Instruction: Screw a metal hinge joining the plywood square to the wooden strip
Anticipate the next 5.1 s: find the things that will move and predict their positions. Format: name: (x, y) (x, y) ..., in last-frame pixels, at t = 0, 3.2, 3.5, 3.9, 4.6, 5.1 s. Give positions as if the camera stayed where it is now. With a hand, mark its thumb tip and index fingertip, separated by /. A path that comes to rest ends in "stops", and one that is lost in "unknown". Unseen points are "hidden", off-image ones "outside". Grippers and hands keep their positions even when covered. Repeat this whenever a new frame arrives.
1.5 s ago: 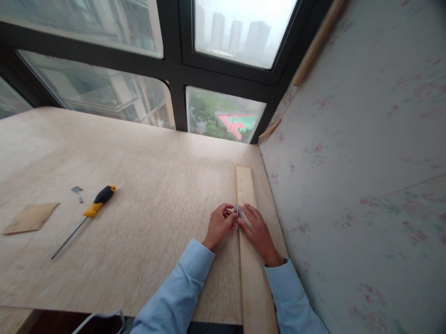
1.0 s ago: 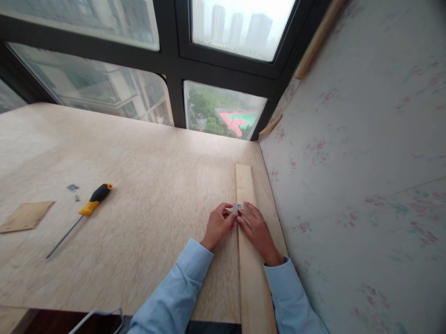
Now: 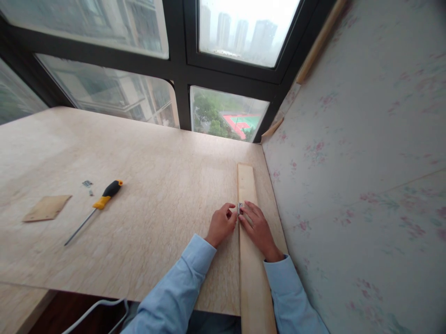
small silver screw: (91, 193) (91, 192) (179, 186) (245, 191) (242, 202) (240, 202)
left hand: (235, 212)/(236, 209) (209, 230)/(213, 233) (206, 225)/(211, 221) (207, 223)/(210, 222) (238, 212)/(239, 199) (233, 214)/(239, 201)
right hand: (242, 215)/(238, 208) (110, 191)/(114, 193) (185, 186)/(191, 186) (247, 191)/(250, 191) (245, 201)/(245, 201) (242, 203)/(239, 203)

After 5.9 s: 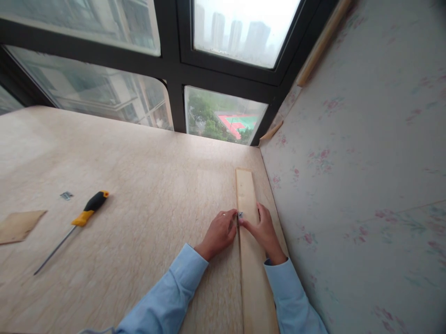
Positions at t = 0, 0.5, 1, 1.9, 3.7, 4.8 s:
long wooden strip: (251, 251) (251, 255) (251, 254) (235, 258) (234, 254) hidden
small metal hinge: (240, 217) (240, 220) (241, 218) (224, 223) (224, 225) hidden
left hand: (233, 226)/(239, 212) (225, 230)/(234, 208) (239, 221)/(236, 212) (233, 228)/(232, 229) (230, 227)/(231, 230) unknown
right hand: (241, 219)/(255, 202) (239, 232)/(256, 207) (239, 227)/(258, 203) (222, 239)/(244, 210) (234, 226)/(243, 207) (86, 204)/(107, 193)

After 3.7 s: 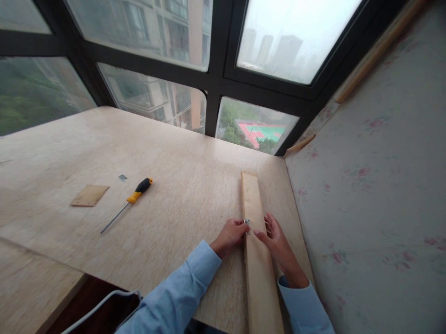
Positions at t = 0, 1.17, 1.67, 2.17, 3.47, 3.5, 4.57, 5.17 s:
yellow and black screwdriver: (132, 199) (132, 200) (133, 200) (158, 166) (292, 211) (291, 212) (283, 214) (280, 216)
right hand: (257, 227)/(266, 212) (139, 186)/(152, 179) (135, 189)/(144, 186) (172, 154)/(174, 155) (293, 213)/(299, 201) (292, 214)/(298, 202) (282, 215)/(291, 210) (274, 219)/(285, 205)

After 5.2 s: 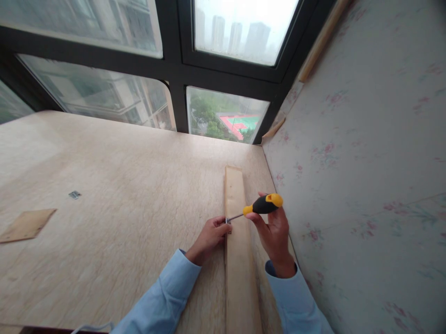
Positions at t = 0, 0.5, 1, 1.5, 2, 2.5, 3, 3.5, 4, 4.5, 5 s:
long wooden strip: (240, 250) (240, 251) (239, 251) (239, 252) (239, 250) (238, 241) stops
right hand: (248, 213)/(259, 195) (246, 215)/(261, 192) (247, 213)/(259, 194) (243, 214)/(256, 195) (250, 214)/(258, 190) (251, 212)/(256, 189) (249, 215)/(253, 190) (249, 213)/(251, 191) (243, 214)/(247, 204) (244, 214)/(252, 205) (245, 216)/(249, 201)

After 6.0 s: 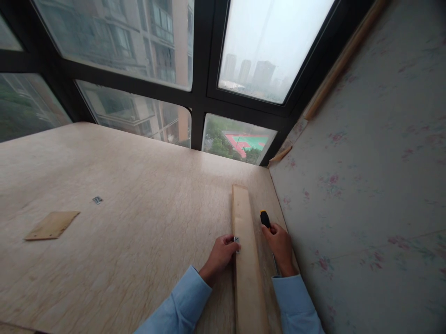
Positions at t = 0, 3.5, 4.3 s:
small silver screw: hidden (200, 218) (243, 242)
right hand: (264, 225)/(264, 228) (204, 218)/(200, 219) (251, 241)/(248, 241)

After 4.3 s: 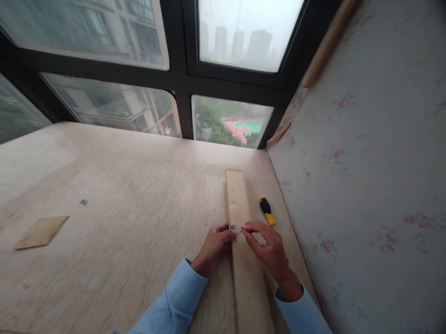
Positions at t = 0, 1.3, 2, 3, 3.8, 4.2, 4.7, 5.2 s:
yellow and black screwdriver: (270, 219) (270, 219) (270, 219) (273, 223) (265, 230) stops
long wooden strip: (245, 253) (244, 258) (245, 259) (246, 263) stops
right hand: (246, 230)/(243, 231) (240, 240)/(232, 240) (262, 222)/(259, 221) (276, 230)/(273, 214) (261, 241)/(260, 228) (259, 240)/(260, 228) (257, 240)/(264, 226) (264, 240)/(265, 216)

